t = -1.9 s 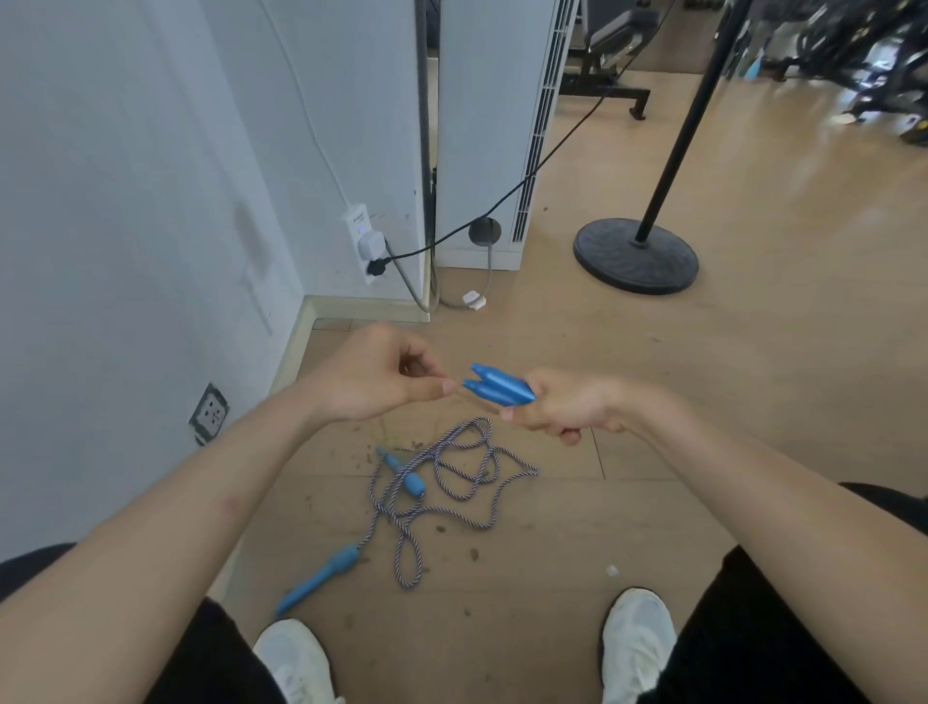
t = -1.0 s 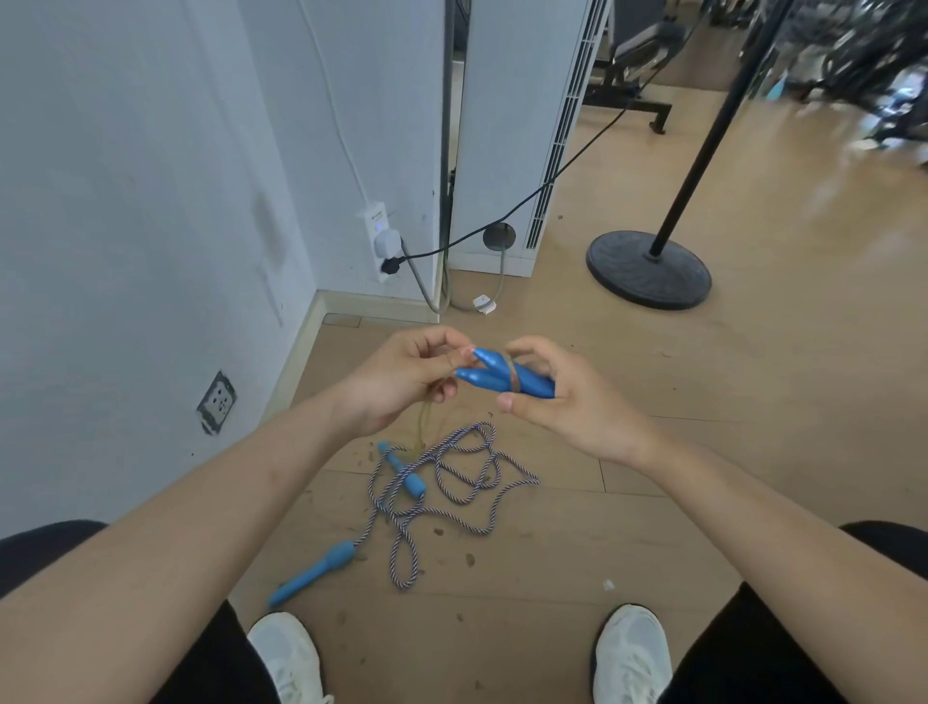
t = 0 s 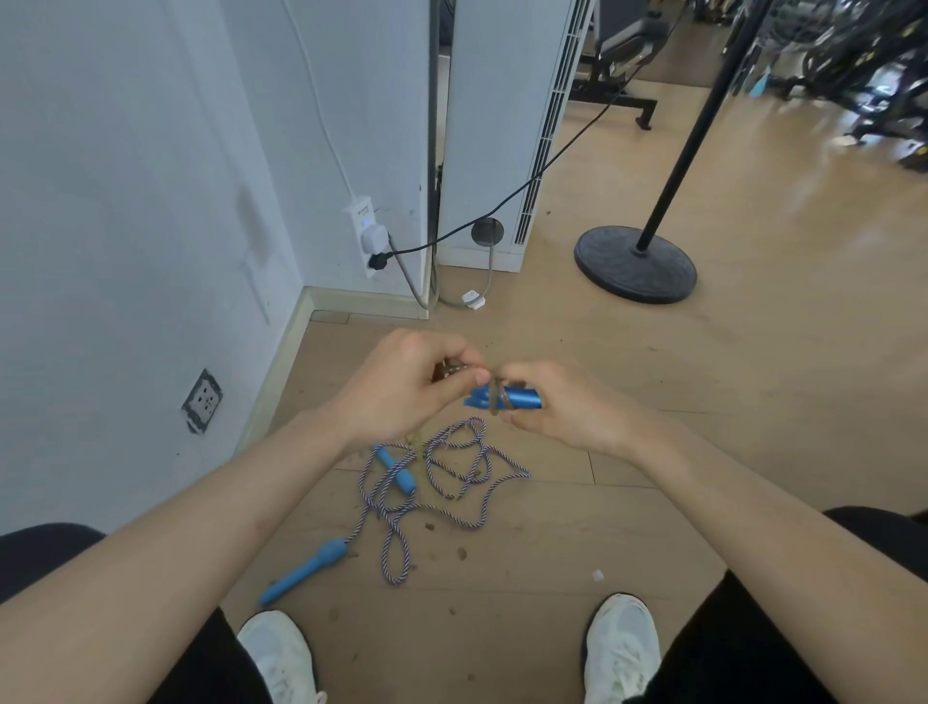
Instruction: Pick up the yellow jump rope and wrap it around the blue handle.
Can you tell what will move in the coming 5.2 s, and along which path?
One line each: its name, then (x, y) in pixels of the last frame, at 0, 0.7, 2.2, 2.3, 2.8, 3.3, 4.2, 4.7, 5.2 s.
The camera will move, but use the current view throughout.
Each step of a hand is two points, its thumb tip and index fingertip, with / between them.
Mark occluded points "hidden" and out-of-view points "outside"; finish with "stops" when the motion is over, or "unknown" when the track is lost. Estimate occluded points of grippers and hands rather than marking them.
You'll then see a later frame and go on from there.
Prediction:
yellow jump rope with blue handles: (502, 396) (501, 377) (440, 344) (440, 359) (482, 404) (459, 350) (433, 348) (474, 406) (458, 371)
left hand: (486, 373)/(487, 381) (467, 362)/(480, 361) (447, 357)/(450, 323) (448, 375)/(454, 337) (500, 440)/(496, 402) (456, 345)/(477, 311) (451, 357)/(444, 335) (494, 446)/(502, 402) (461, 382)/(455, 364)
right hand: (503, 416)/(496, 402) (493, 402)/(476, 353) (501, 401)/(501, 400) (506, 397)/(503, 395) (499, 366)/(504, 369) (527, 341)/(529, 342) (501, 395)/(499, 394) (501, 370)/(508, 366) (513, 350)/(506, 337)

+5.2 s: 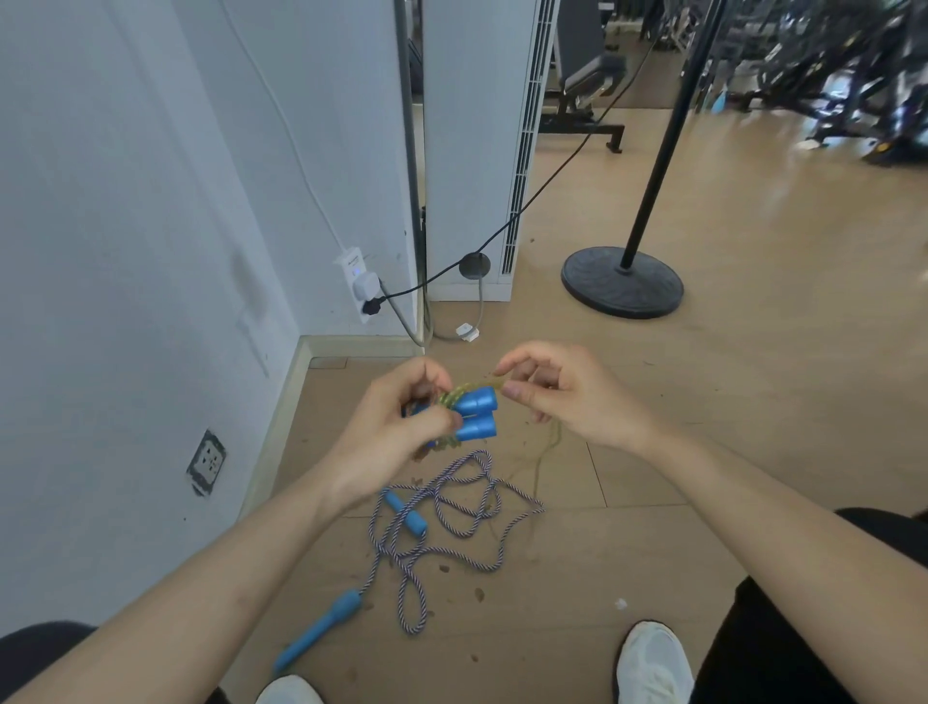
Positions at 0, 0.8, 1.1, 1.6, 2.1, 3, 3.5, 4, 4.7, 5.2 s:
yellow jump rope with blue handles: (452, 412) (373, 365) (428, 405) (448, 445) (407, 414) (403, 381) (456, 453) (443, 444) (460, 425) (488, 373)
left hand: (455, 425)/(448, 407) (374, 353)/(362, 350) (445, 403)/(445, 388) (468, 469)/(468, 438) (421, 396)/(434, 395) (415, 378)/(413, 361) (480, 491)/(471, 446) (456, 417)/(454, 412) (461, 402)/(474, 398) (466, 439)/(477, 409)
right hand: (504, 387)/(496, 374) (489, 449)/(478, 447) (503, 384)/(496, 388) (518, 383)/(514, 378) (493, 425)/(483, 430) (474, 469)/(466, 469) (488, 416)/(490, 416) (476, 416)/(460, 378) (451, 449)/(438, 390) (475, 401)/(496, 359)

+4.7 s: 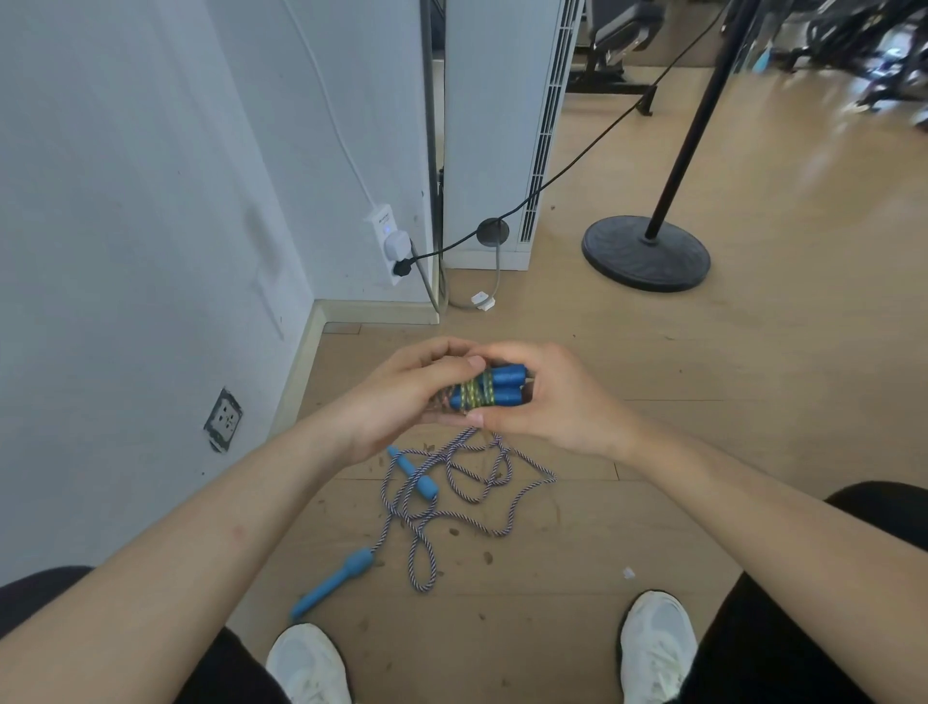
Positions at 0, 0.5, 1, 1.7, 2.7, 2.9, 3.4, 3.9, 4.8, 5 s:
yellow jump rope with blue handles: (478, 389) (510, 336) (533, 368) (488, 416) (556, 335) (537, 345) (525, 357) (526, 352) (510, 386) (512, 391)
left hand: (481, 365)/(493, 362) (486, 402)/(497, 373) (467, 406)/(475, 399) (450, 341)/(446, 336) (460, 381)/(454, 389) (466, 367)/(471, 370) (468, 352)/(474, 345) (474, 343)/(473, 346) (475, 360)/(464, 345) (476, 365)/(464, 354)
right hand: (469, 413)/(457, 353) (495, 364)/(519, 322) (531, 402)/(508, 349) (467, 454)/(460, 371) (544, 339)/(549, 300) (516, 370)/(513, 318) (499, 385)/(508, 347) (493, 382)/(492, 326) (487, 343)/(472, 347) (492, 333)/(476, 355)

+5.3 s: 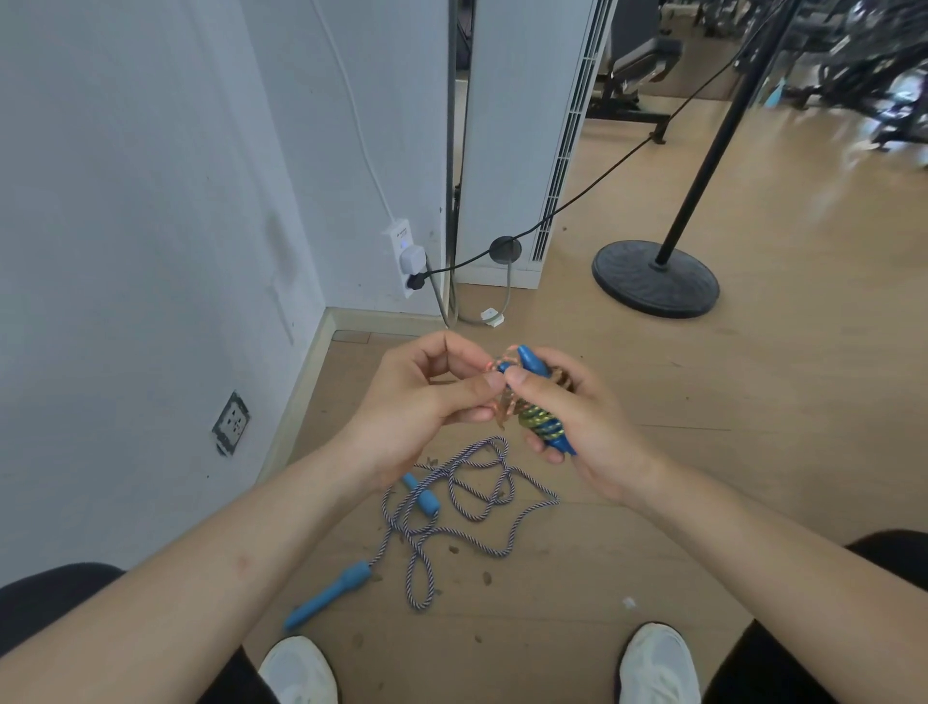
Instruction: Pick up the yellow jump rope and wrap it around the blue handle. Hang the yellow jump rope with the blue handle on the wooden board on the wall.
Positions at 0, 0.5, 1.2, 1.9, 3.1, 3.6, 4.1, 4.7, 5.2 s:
yellow jump rope with blue handles: (538, 406) (550, 382) (549, 379) (550, 376) (546, 380) (547, 391) (506, 407) (474, 439) (491, 409)
left hand: (505, 382)/(491, 369) (493, 364)/(488, 364) (490, 374)/(504, 357) (487, 357)/(499, 356) (487, 365)/(501, 356) (454, 343)/(461, 339) (439, 324)/(445, 321) (453, 345)/(458, 339) (450, 330)/(453, 323)
right hand: (507, 373)/(501, 375) (498, 391)/(511, 362) (497, 390)/(510, 359) (506, 379)/(515, 356) (503, 385)/(506, 353) (518, 379)/(501, 358) (488, 405)/(475, 377) (479, 392)/(478, 391) (458, 357)/(459, 339)

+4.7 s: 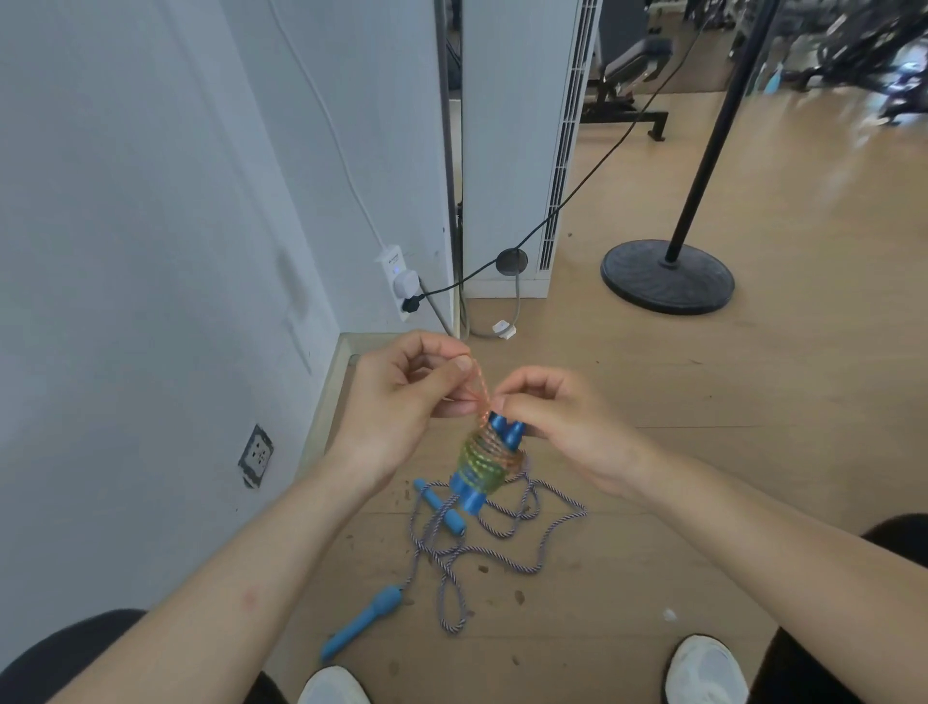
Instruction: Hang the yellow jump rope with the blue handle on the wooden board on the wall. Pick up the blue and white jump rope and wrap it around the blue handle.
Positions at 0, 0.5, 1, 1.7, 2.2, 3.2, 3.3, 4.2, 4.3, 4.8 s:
yellow jump rope with blue handles: (489, 457) (503, 426) (396, 361) outside hidden hidden hidden hidden hidden hidden
left hand: (460, 366)/(465, 359) (456, 352)/(458, 345) (349, 284)/(363, 277) unknown
right hand: (490, 410)/(489, 409) (466, 377)/(465, 360) (376, 260)/(366, 266) outside unknown

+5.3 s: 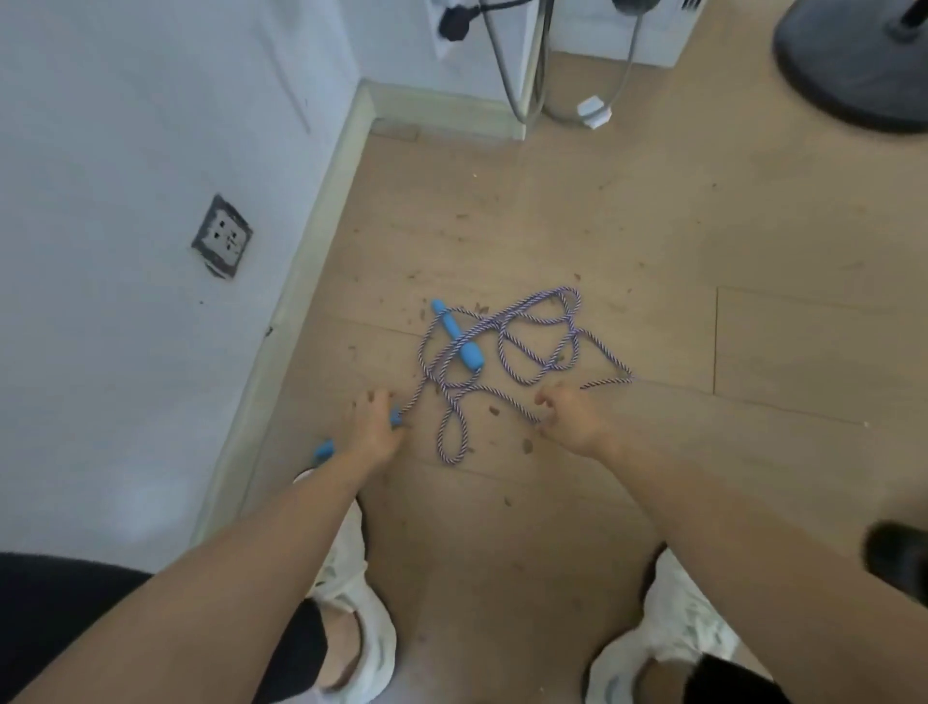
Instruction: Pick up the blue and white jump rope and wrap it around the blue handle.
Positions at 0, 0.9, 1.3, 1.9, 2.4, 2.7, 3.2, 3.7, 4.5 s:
blue and white jump rope: (483, 367) (520, 340) (521, 335) (513, 348) (488, 343) (502, 365) (499, 304) (495, 299) (537, 307)
left hand: (402, 432)/(387, 407) (417, 345)/(414, 347) (442, 336)/(422, 336) (453, 334)/(452, 342) (480, 327)/(482, 326) (495, 276)/(497, 322) (413, 283)/(424, 315) (454, 242)/(473, 279) (491, 270)/(521, 308)
right hand: (539, 433)/(542, 408) (524, 372)/(525, 364) (476, 355)/(491, 343) (492, 400)/(500, 403) (481, 328)/(478, 254) (527, 255)/(524, 265) (773, 25)/(719, 100) (798, 41)/(758, 49) (638, 58)/(657, 134)

